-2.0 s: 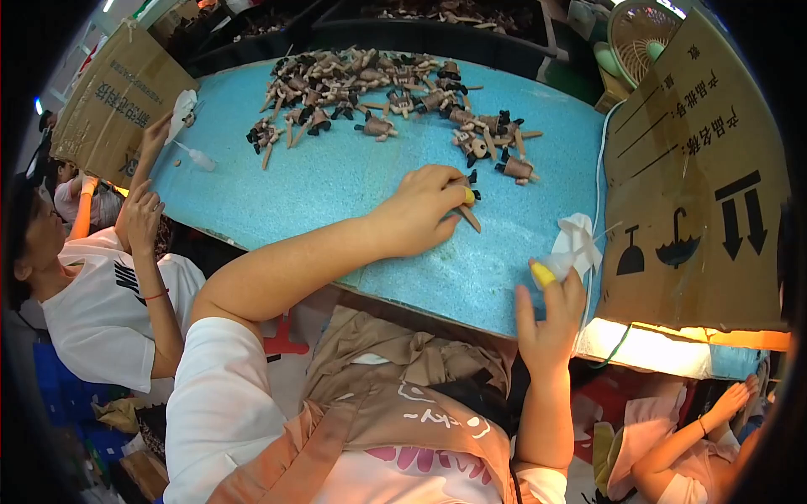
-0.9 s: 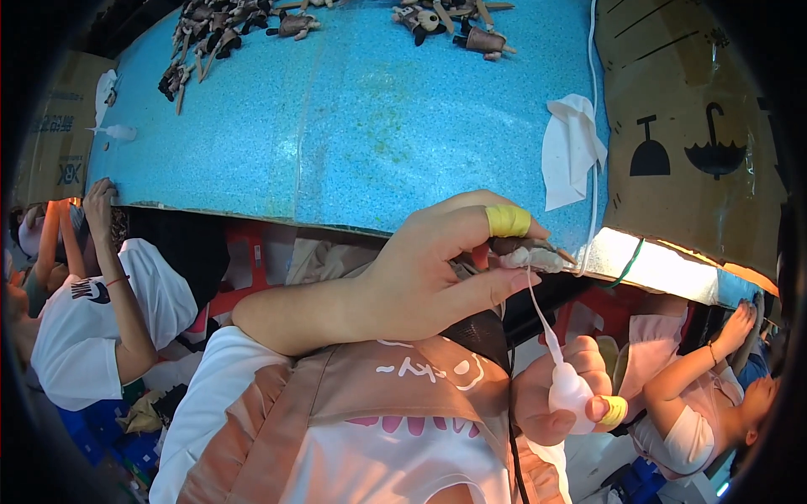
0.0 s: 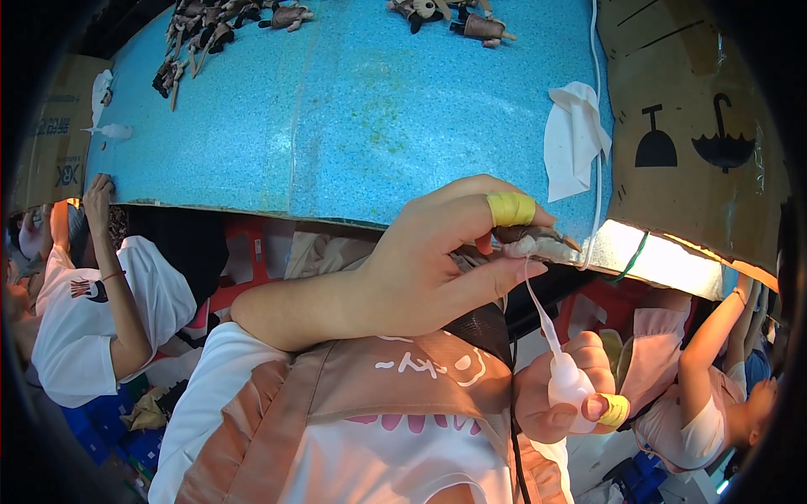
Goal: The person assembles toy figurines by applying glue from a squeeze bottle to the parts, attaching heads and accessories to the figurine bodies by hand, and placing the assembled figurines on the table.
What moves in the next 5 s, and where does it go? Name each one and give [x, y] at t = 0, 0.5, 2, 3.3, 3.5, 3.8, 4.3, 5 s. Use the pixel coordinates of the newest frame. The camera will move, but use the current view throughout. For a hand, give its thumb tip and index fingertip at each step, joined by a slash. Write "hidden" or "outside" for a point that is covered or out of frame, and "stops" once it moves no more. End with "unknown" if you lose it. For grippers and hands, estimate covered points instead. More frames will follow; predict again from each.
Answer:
translucent glue squeeze bottle: [570, 388] [578, 387] [573, 386] [544, 134] stops
brown toy figurine with sword: [527, 242] [531, 242] [520, 235] [442, 177] [443, 166] [474, 211] [508, 240] [524, 273]
right hand: [564, 417]/[590, 397] [574, 420]/[598, 398] [569, 419]/[595, 399] [532, 148]/[564, 138] [653, 217]/[677, 228] [672, 150]/[680, 147] [701, 247]/[704, 222] [544, 295]/[578, 284]

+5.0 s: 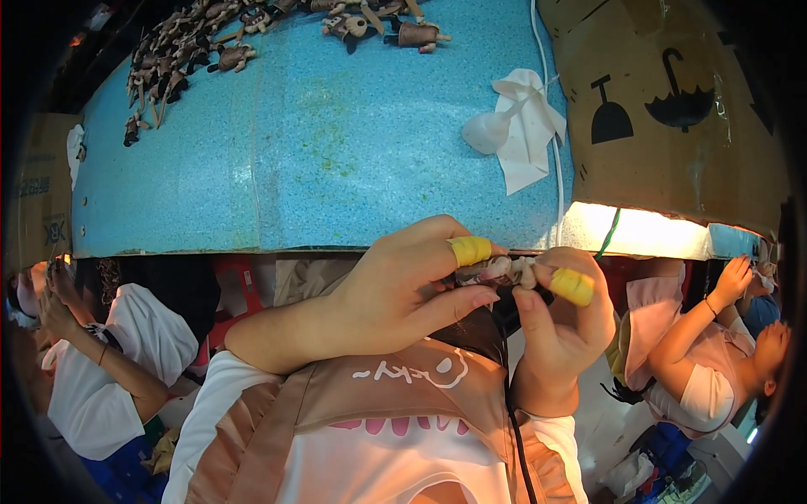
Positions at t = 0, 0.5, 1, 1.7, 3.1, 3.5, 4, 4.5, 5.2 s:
brown toy figurine with sword: [487, 271] [492, 277] [497, 294] [499, 292] [490, 313] [490, 314] [489, 310] [492, 316] [487, 310]
beige figurine collar piece: [526, 273] [518, 284] [503, 308] [500, 306] [492, 325] [488, 327] [489, 323] [490, 330] [487, 324]
left hand: [479, 302]/[498, 253] [474, 295]/[500, 255] [474, 310]/[510, 271] [482, 300]/[512, 262] [468, 325]/[503, 289] [464, 325]/[499, 290] [467, 319]/[503, 286] [485, 327]/[512, 289] [478, 313]/[510, 282]
right hand: [511, 290]/[543, 273] [502, 303]/[538, 291] [508, 313]/[529, 293] [514, 305]/[527, 290] [507, 322]/[522, 317] [506, 322]/[517, 319] [503, 317]/[516, 308] [503, 322]/[529, 321] [498, 317]/[522, 303]

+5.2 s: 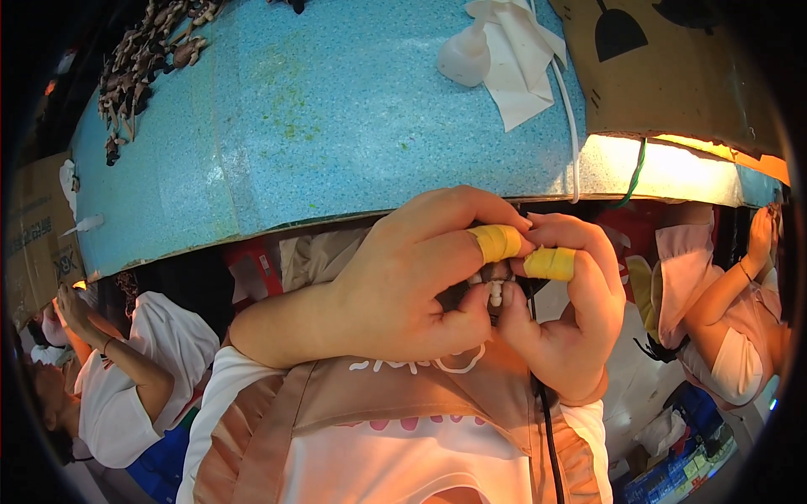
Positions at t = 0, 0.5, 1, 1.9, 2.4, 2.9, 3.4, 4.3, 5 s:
brown toy figurine with sword: [494, 277] [522, 225] [519, 275] [517, 272] [497, 264] [475, 267] [474, 271] [465, 275] hidden
beige figurine collar piece: [496, 294] [533, 202] [526, 239] [523, 233] [494, 257] [465, 270] [464, 277] [470, 302] hidden
left hand: [483, 281]/[519, 240] [504, 259]/[520, 199] [488, 342]/[516, 225] [487, 342]/[519, 211] [481, 329]/[512, 186] [463, 297]/[493, 180] [461, 296]/[492, 188] [463, 311]/[506, 213] unknown
right hand: [510, 283]/[537, 266] [490, 284]/[551, 201] [494, 336]/[545, 228] [503, 336]/[541, 213] [478, 285]/[514, 245] [483, 276]/[499, 257] [481, 279]/[495, 256] [486, 296]/[501, 268] [456, 96]/[489, 38]

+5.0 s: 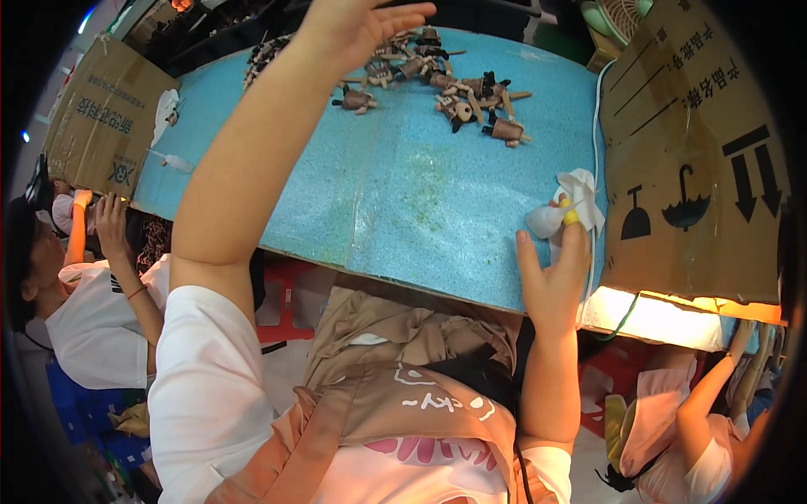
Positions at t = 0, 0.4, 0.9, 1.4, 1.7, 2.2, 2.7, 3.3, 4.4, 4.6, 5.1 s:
translucent glue squeeze bottle: [546, 220] [539, 228] [574, 248] [569, 259] [542, 227] [539, 224] [539, 224] [544, 229] [557, 404] stops
brown toy figurine with sword: [455, 110] [455, 119] [455, 137] [455, 137] [455, 137] [455, 137] [453, 142] [439, 145] [518, 299] stops
brown toy figurine with sword: [506, 130] [506, 130] [513, 148] [508, 202] stops
beige figurine collar piece: [464, 111] [460, 119] [516, 234] [520, 250] [523, 261] hidden hidden hidden hidden hidden hidden
left hand: outside [460, 134]/[456, 108] [511, 204]/[517, 163] [515, 255]/[523, 238] [520, 256]/[518, 258] [511, 258]/[513, 217] [469, 158]/[458, 146] [451, 168]/[432, 139] [511, 328]/[524, 291] stops
right hand: [527, 237]/[560, 205] [529, 241]/[545, 219] [555, 255]/[575, 236] [550, 268]/[574, 248] [528, 241]/[556, 223] [636, 314]/[645, 313] [675, 249]/[678, 245] [531, 246]/[561, 223] [553, 436]/[577, 416] stops

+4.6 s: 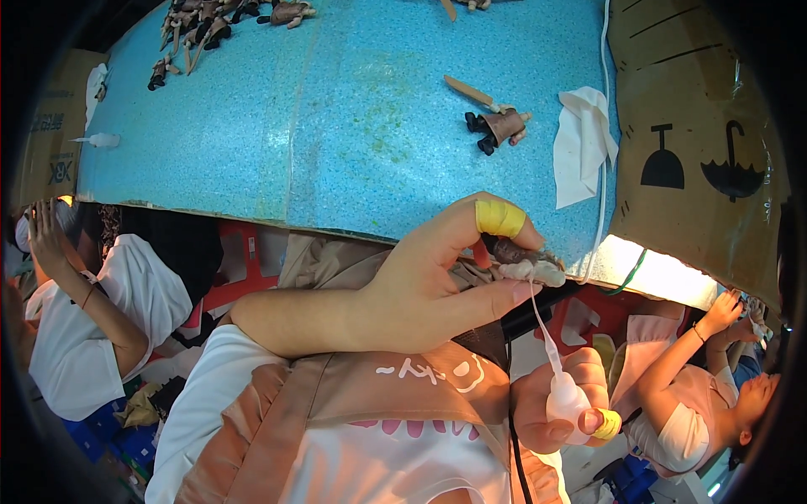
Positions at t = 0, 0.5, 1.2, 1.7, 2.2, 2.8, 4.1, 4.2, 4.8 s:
translucent glue squeeze bottle: [567, 403] [564, 402] [570, 400] [577, 402] [578, 399] [576, 395] [587, 264] [577, 252] [561, 168]
brown toy figurine with sword: [520, 261] [519, 261] [518, 263] [516, 256] [515, 255] [516, 257] [478, 226] [470, 221] [435, 193]
left hand: [513, 297]/[531, 248] [508, 295]/[526, 251] [501, 290]/[523, 251] [505, 291]/[526, 242] [502, 287]/[521, 238] [521, 296]/[529, 236] [494, 262]/[493, 202] [481, 256]/[477, 193] [439, 224]/[432, 165]
right hand: [560, 434]/[582, 411] [557, 435]/[580, 412] [564, 431]/[576, 416] [566, 424]/[582, 423] [570, 423]/[581, 416] [571, 417]/[590, 402] [579, 293]/[598, 256] [559, 268]/[585, 239] [681, 212]/[688, 211]

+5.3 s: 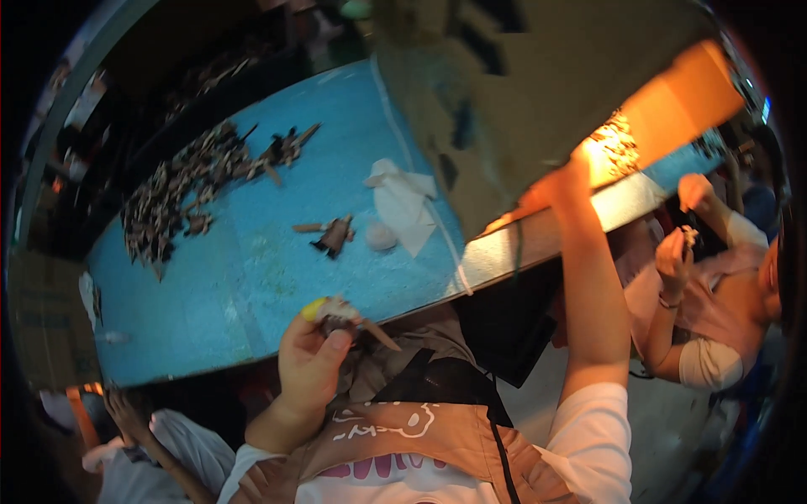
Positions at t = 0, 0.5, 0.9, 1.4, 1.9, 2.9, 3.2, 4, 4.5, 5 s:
brown toy figurine with sword: [338, 319] [389, 330] [381, 330] [391, 327] [388, 336] [396, 324] [393, 334] [391, 333] [395, 328] [384, 340]
beige figurine collar piece: hidden [426, 321] [408, 322] [410, 328] [396, 343] [396, 309] [390, 315] [387, 313] [405, 317] [380, 346]
left hand: [345, 339]/[336, 302] [390, 349]/[386, 314] [387, 349]/[383, 314] [394, 348]/[390, 311] [384, 355]/[384, 318] [392, 362]/[391, 296] [392, 387]/[390, 308] [390, 384]/[382, 305] [391, 361]/[378, 283] [375, 361]/[382, 292]
right hand: [540, 142]/[546, 129] [411, 340]/[433, 316] [402, 340]/[414, 323] [404, 348]/[411, 330] [411, 346]/[411, 327] [392, 367]/[401, 295] [393, 383]/[401, 302] [398, 380]/[400, 297] [404, 366]/[402, 291] [405, 350]/[391, 323]

